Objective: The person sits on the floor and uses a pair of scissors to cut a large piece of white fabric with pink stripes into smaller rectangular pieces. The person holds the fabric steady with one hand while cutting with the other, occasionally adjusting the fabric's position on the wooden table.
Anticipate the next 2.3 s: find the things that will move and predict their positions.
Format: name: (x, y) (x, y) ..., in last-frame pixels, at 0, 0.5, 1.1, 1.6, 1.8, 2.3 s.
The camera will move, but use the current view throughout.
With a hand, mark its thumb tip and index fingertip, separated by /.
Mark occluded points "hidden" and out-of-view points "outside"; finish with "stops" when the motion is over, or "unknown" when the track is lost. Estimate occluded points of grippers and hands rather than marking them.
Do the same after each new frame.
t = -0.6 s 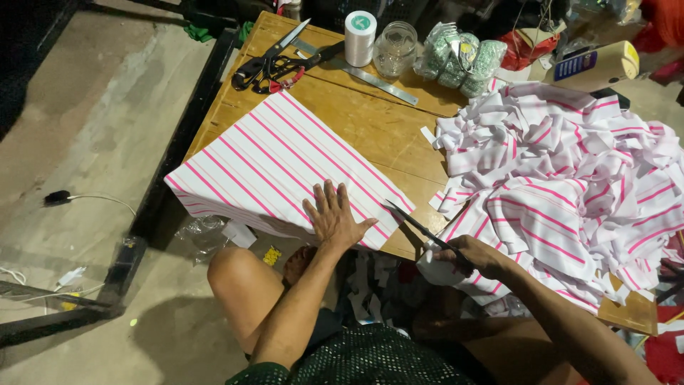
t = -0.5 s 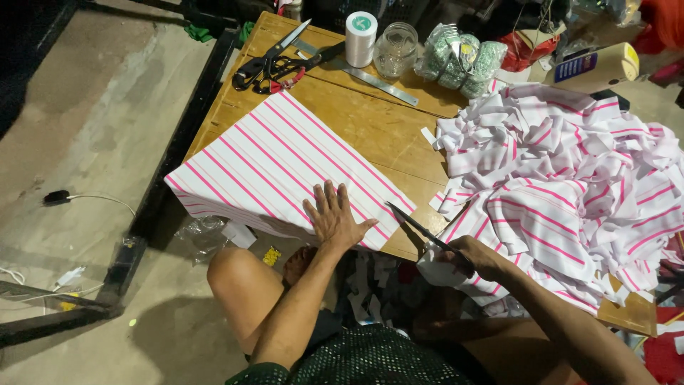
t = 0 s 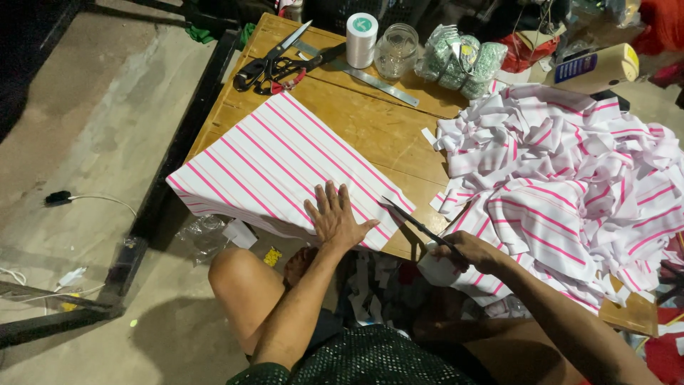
black-handled fabric scissors: (426, 231) (423, 229) (417, 224) (411, 218) (407, 215) (398, 207)
right hand: (431, 253)/(441, 262) (425, 250)/(437, 258) (420, 243)/(432, 251) (410, 237)/(424, 245) (411, 229)/(421, 238) (404, 224)/(413, 235)

